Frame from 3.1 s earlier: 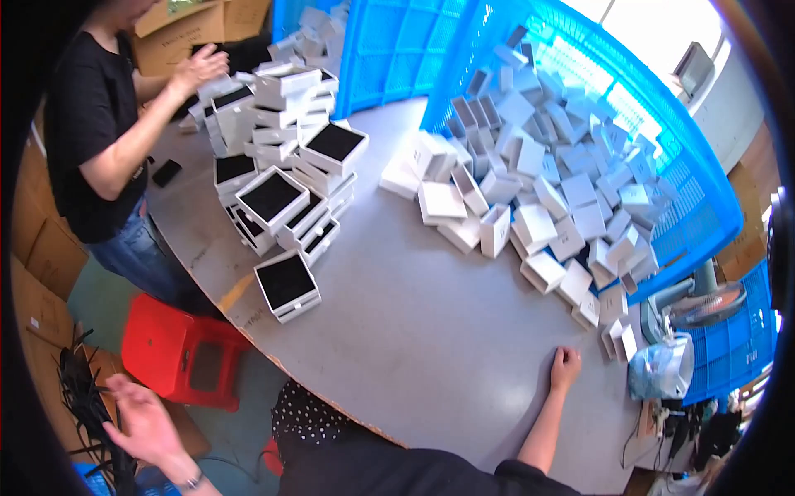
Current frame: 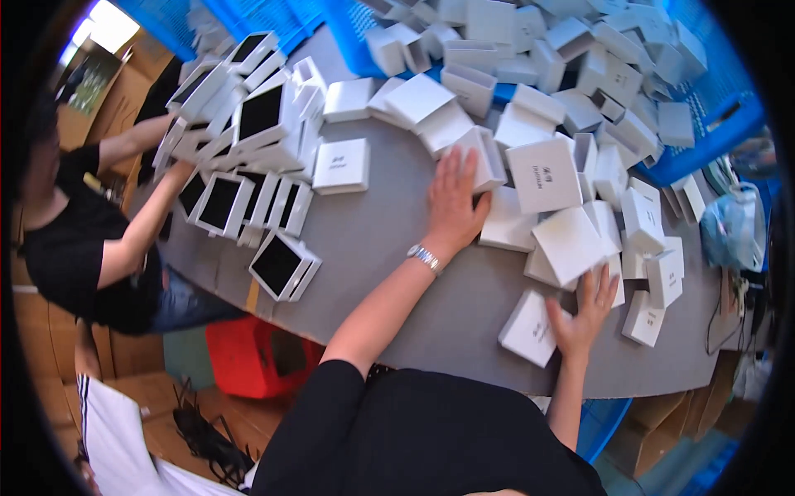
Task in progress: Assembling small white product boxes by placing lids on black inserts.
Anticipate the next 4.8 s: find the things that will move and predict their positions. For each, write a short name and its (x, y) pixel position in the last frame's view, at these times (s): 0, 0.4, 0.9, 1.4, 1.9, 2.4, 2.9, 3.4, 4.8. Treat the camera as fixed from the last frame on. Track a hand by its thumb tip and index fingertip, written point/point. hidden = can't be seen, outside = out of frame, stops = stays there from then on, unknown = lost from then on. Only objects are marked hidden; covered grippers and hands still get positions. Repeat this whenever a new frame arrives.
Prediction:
white tray with black insert: (276, 263) (276, 263) (368, 310) (397, 314) (423, 353) hidden hidden hidden hidden
white tray with black insert: (301, 275) (301, 275) (301, 275) (301, 275) (301, 275) (301, 275) (338, 289) (382, 313) hidden
white printed box sleeve: (532, 327) (532, 327) (508, 359) (510, 357) (475, 389) (418, 390) hidden hidden hidden
white printed box sleeve: (481, 159) (434, 245) (434, 245) (434, 245) (434, 245) (434, 245) (426, 250) (430, 315) (526, 383)
left hand: (480, 197)/(464, 151) (349, 263)/(321, 232) (356, 331)/(366, 290) (405, 343)/(394, 317) (402, 371)/(421, 348) (439, 393)/(441, 325) (356, 323)/(325, 284) (397, 328)/(372, 300) (366, 226)/(352, 186)
right hand: (550, 304)/(590, 270) (564, 258)/(590, 237) (499, 343)/(500, 305) (494, 340)/(498, 318) (466, 382)/(458, 365) (452, 389)/(440, 367) (438, 284)/(408, 236) (426, 337)/(421, 288) (519, 386)/(528, 341)

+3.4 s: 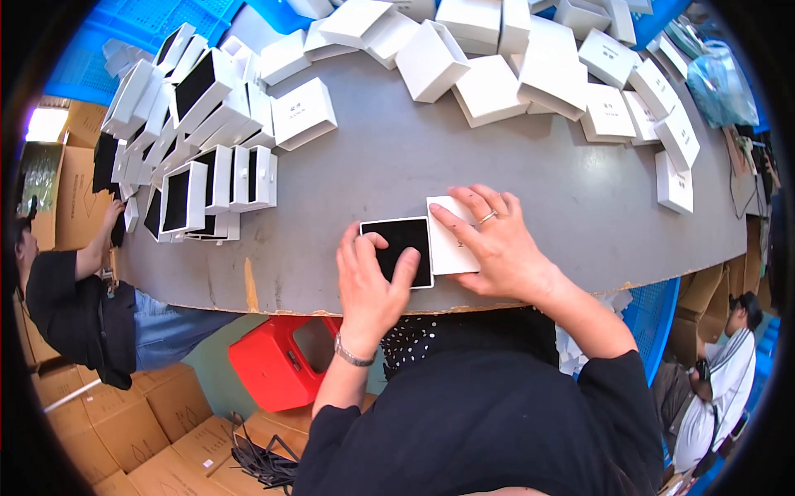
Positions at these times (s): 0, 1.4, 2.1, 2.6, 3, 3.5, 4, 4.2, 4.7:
white tray with black insert: (183, 198) (183, 198) (203, 184) (342, 252) (324, 260) (362, 260) (405, 281) stops
white printed box sleeve: (455, 234) (592, 278) (613, 278) stops
white printed box sleeve: (304, 113) (307, 109) (439, 242) (432, 310) (438, 221) (450, 255) (456, 268) stops
white printed box sleeve: (431, 60) (431, 60) (459, 163) (478, 153) stops
left hand: (421, 266)/(381, 242) (350, 164)/(322, 124) (248, 195)/(217, 178) (329, 288)/(328, 283) (366, 273)/(332, 284) (386, 287)/(361, 268) (402, 308)/(395, 280) (405, 309)/(401, 281) (404, 314)/(394, 284)
right hand: (457, 266)/(433, 205) (578, 292)/(573, 235) (466, 236)/(450, 216) (463, 319)/(400, 295) (469, 260)/(404, 213) (465, 283)/(432, 228) (468, 295)/(437, 234) (467, 297)/(436, 241) (470, 299)/(437, 248)

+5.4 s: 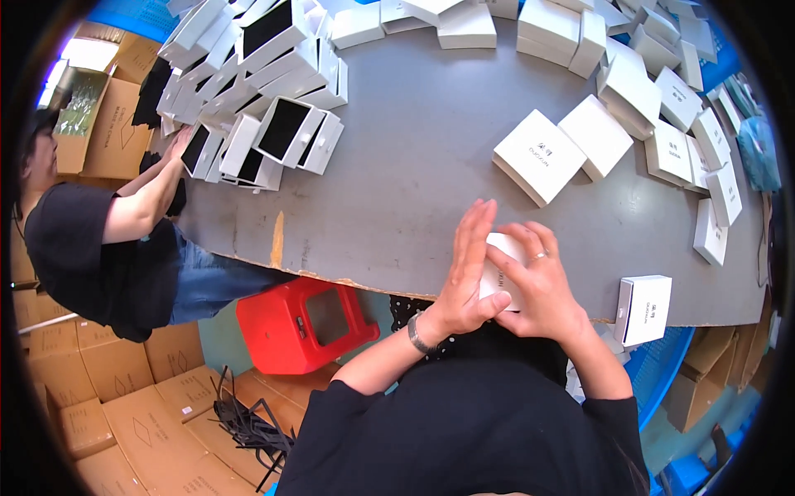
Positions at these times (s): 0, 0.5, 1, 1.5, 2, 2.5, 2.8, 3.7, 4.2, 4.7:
white tray with black insert: (286, 130) (356, 132) (436, 249) (475, 262) (481, 261) (486, 279) (481, 261) (483, 255) (491, 272) hidden
white printed box sleeve: (539, 156) (539, 156) (519, 224) (522, 252) (529, 251) (532, 247) (529, 258) (523, 252) (522, 271) (512, 280)
left hand: (512, 303)/(494, 211) (342, 185)/(344, 180) (447, 290)/(420, 280) (450, 305)/(452, 285) (466, 302)/(474, 232) (462, 308)/(493, 241) (460, 297)/(483, 226) (471, 289)/(488, 212) (495, 266)/(474, 181) (485, 207)/(469, 152)
right hand: (500, 307)/(488, 253) (615, 280)/(642, 243) (522, 257)/(516, 204) (531, 282)/(511, 238) (533, 286)/(516, 239) (535, 289)/(517, 244) (532, 292)/(515, 249) (527, 284)/(514, 244) (526, 299)/(512, 260) (521, 310)/(519, 269)

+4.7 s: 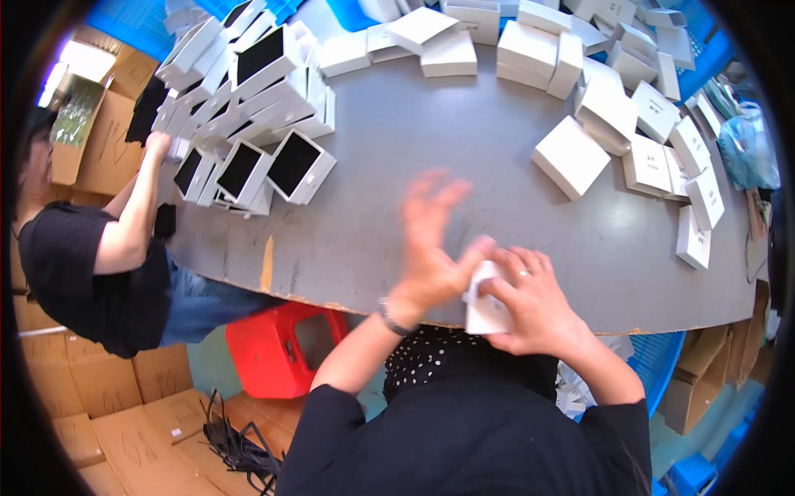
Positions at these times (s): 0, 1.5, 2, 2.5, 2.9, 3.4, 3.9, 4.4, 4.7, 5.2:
white tray with black insert: (296, 164) (442, 264) hidden hidden hidden hidden hidden hidden hidden hidden
white tray with black insert: (319, 177) (319, 177) (319, 177) (389, 231) (412, 255) (451, 259) (457, 268) (454, 259) hidden hidden
white tray with black insert: (242, 171) (242, 171) (242, 171) (242, 171) (242, 171) (242, 171) (242, 171) (242, 171) (242, 171) (272, 170)
white printed box sleeve: (570, 156) (498, 242) (514, 264) hidden hidden hidden hidden hidden hidden hidden
white printed box sleeve: (647, 166) (647, 166) (647, 166) (633, 165) (548, 217) (509, 241) (499, 257) (499, 255) (483, 269) (633, 300)
left hand: (460, 229)/(443, 178) (431, 303)/(421, 293) (518, 303)/(482, 214) (388, 264)/(380, 226) (444, 293)/(419, 248) (446, 293)/(450, 261) (447, 300)/(455, 268) (480, 293)/(462, 203) (483, 276)/(461, 201) (280, 206)/(269, 208)
right hand: (502, 326)/(496, 287) (505, 275)/(487, 200) (497, 304)/(484, 236) (628, 209)/(643, 165) (548, 251)/(556, 197) (506, 279)/(506, 217) (504, 287)/(497, 229) (498, 295)/(476, 251) (487, 303)/(467, 259) (589, 134)/(596, 98)

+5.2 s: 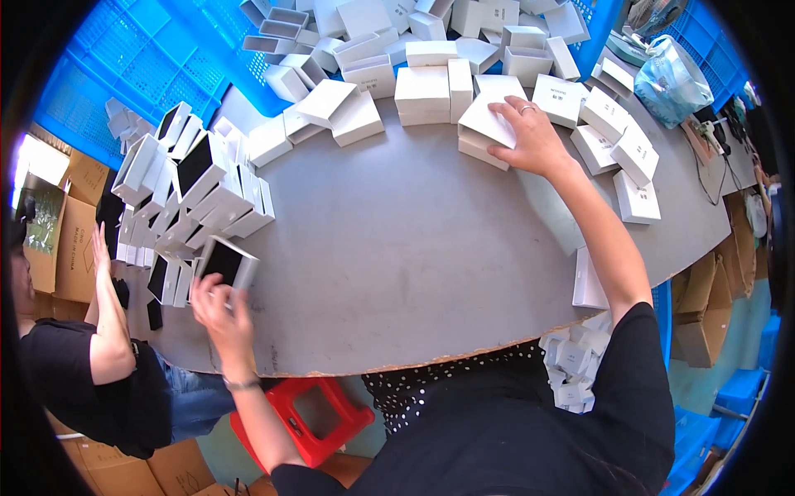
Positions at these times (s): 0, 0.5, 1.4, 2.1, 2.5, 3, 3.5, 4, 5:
white tray with black insert: (226, 267) (376, 290) (424, 314) hidden hidden hidden hidden hidden hidden
white tray with black insert: hidden (213, 277) (213, 277) (213, 277) (213, 277) (207, 287) (373, 284) (442, 298) (455, 304)
white tray with black insert: hidden hidden hidden hidden hidden (233, 293) (292, 285) stops
white printed box sleeve: (492, 120) (474, 260) (472, 299) (490, 292) hidden hidden hidden hidden hidden
white printed box sleeve: (637, 198) (637, 198) (637, 198) (637, 198) (641, 199) (566, 237) (437, 294) (484, 281) (492, 300)
left hand: (242, 297)/(233, 301) (381, 323)/(370, 317) (421, 347)/(413, 327) (434, 306)/(408, 251) (248, 293)/(195, 288) (227, 296)/(205, 295) (394, 306)/(352, 296) (410, 335)/(434, 265) (446, 333)/(431, 269)
right hand: (498, 146)/(494, 110) (421, 240)/(462, 212) (486, 321)/(466, 258) (507, 318)/(509, 257) (649, 208)/(666, 195) (568, 258)/(582, 208) (453, 324)/(434, 271) (503, 306)/(470, 260) (500, 328)/(474, 283)

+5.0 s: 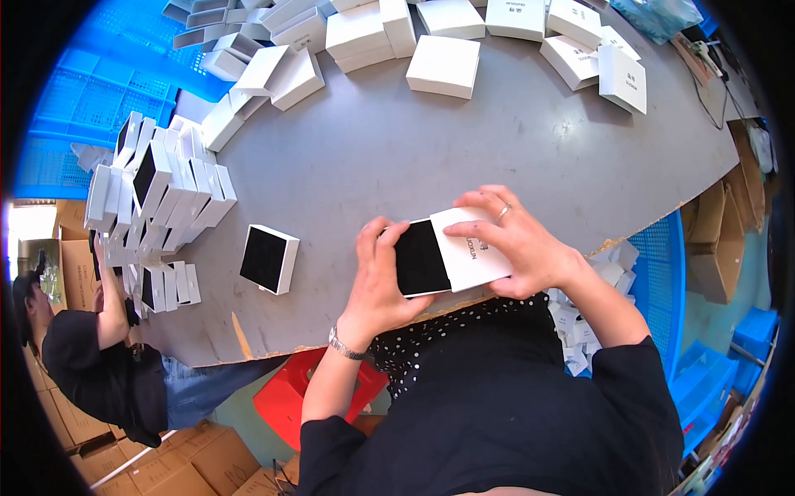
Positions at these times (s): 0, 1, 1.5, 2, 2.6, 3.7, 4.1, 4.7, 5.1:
white tray with black insert: (268, 258) (319, 283) (360, 243) (368, 257) hidden hidden hidden hidden hidden
white tray with black insert: hidden hidden hidden hidden (138, 292) (339, 234) (342, 273) (369, 271) (372, 288)
white printed box sleeve: (443, 66) (432, 92) (476, 181) (412, 213) (409, 257) hidden hidden hidden hidden
white printed box sleeve: (358, 33) (358, 33) (358, 33) (358, 33) (358, 33) (345, 35) (401, 156) (413, 204) (413, 231)
left hand: (431, 286)/(398, 219) (357, 305)/(290, 258) (366, 285)/(344, 232) (391, 283)/(367, 253) (445, 274)/(366, 203) (359, 266)/(320, 229) (363, 301)/(314, 269) (379, 306)/(338, 256) (384, 321)/(340, 270)
right hand: (490, 276)/(450, 229) (436, 116)/(442, 79) (511, 218)/(473, 172) (437, 247)/(383, 189) (430, 277)/(385, 226) (366, 50)/(347, 16) (429, 185)/(403, 124) (447, 214)/(384, 194) (450, 271)/(383, 207)

